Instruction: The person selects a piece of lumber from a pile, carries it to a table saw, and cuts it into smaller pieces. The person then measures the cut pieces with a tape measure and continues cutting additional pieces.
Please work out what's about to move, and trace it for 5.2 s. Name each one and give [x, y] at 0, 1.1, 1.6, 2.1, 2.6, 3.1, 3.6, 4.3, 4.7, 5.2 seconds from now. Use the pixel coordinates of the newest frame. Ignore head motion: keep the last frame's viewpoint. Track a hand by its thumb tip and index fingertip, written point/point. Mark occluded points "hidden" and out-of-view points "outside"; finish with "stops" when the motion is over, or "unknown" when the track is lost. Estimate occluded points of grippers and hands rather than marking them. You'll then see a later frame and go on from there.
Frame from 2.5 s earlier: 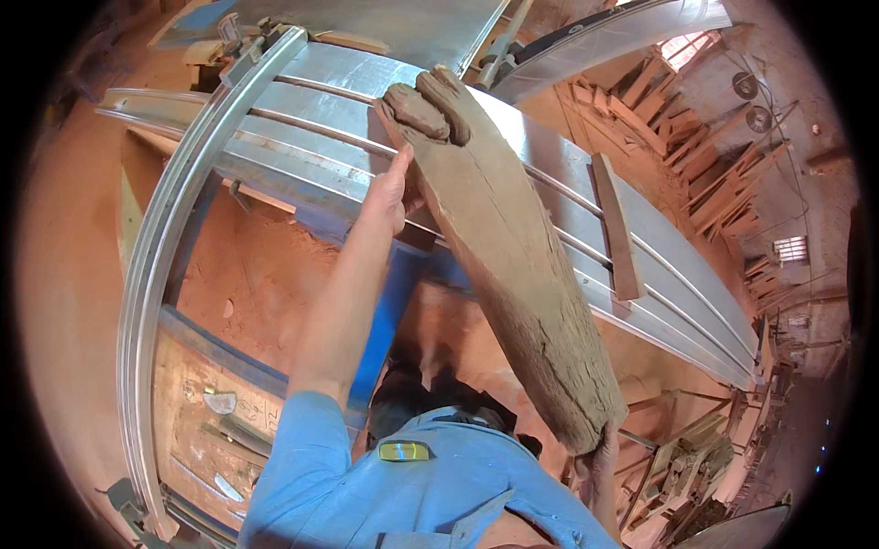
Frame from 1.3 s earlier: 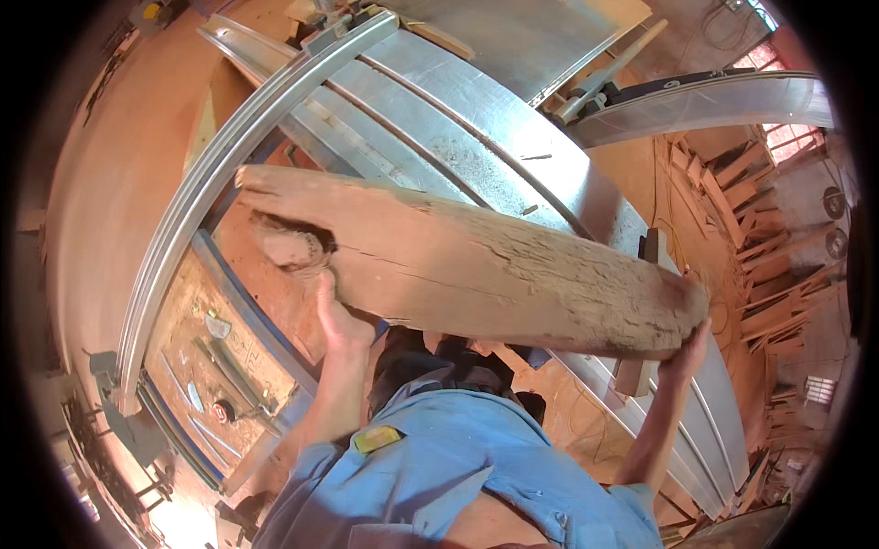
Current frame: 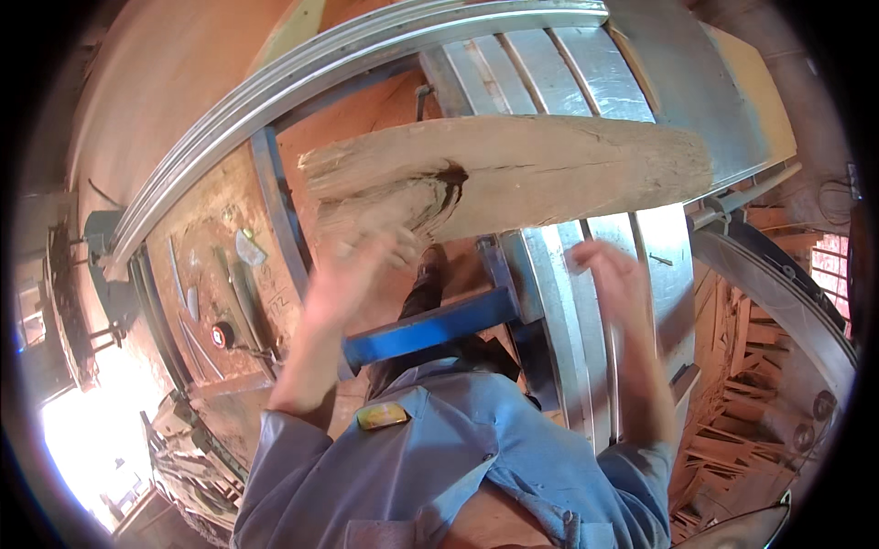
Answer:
weathered wooden plank with a knot: [515, 172] [539, 161] [536, 164] [538, 99] [561, 79] [579, 65] [585, 63] [579, 52] [579, 51] [599, 45]
metal sliding saw table with crosscut fence: [593, 240] [593, 240] [593, 240] [593, 240] [593, 240] [593, 240] [593, 240] [570, 175] [566, 173] [563, 154]
left hand: [390, 229]/[401, 217] [336, 218]/[344, 216] [331, 224]/[342, 214] [376, 137]/[384, 139] [414, 102]/[387, 92] [475, 79]/[429, 52] [430, 49]/[407, 24] [440, 44]/[428, 5] [443, 36]/[436, 4] [464, 25]/[443, 4]
right hand: [593, 251]/[583, 244] [440, 318]/[462, 309] [544, 243]/[553, 225] [606, 128]/[597, 124] [572, 107]/[587, 108] [586, 84]/[603, 94] [602, 84]/[618, 86] [558, 38]/[562, 38] [550, 34]/[558, 36] [552, 35]/[562, 40]

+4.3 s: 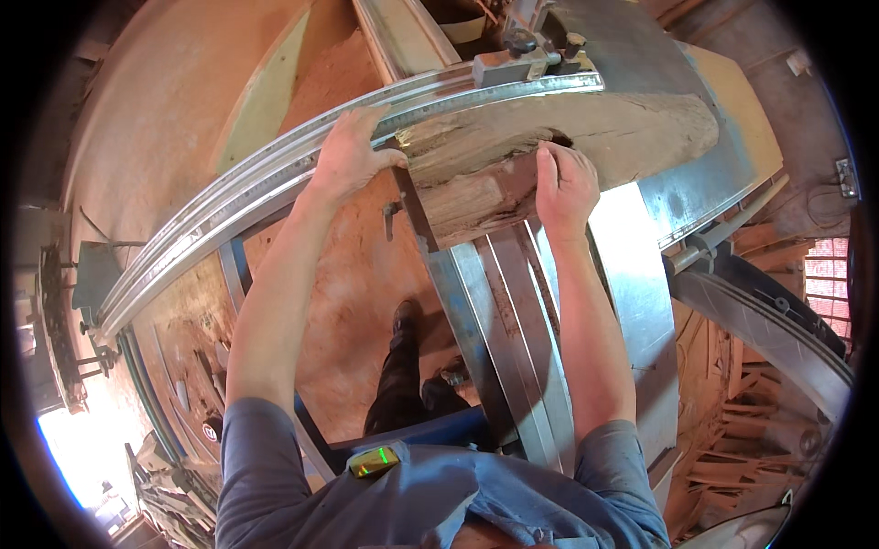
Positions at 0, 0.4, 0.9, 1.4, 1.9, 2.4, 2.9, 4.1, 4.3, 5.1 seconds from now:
weathered wooden plank with a knot: [566, 148] [570, 145] [601, 136] [585, 139] [600, 137] stops
metal sliding saw table with crosscut fence: [549, 281] [544, 279] [540, 259] stops
left hand: [401, 160]/[386, 105] [404, 150]/[396, 102] [429, 131]/[406, 98] [427, 127]/[404, 96] [433, 129]/[408, 101] [428, 127]/[405, 95] [430, 127]/[408, 95] [429, 127]/[408, 102] [428, 127]/[408, 100] [437, 128]/[414, 104]
right hand: [541, 152]/[547, 148] [531, 147]/[541, 146] [534, 147]/[547, 150] [552, 152]/[562, 147] [560, 139]/[577, 132] [562, 139]/[575, 138] [563, 138]/[569, 138] stops

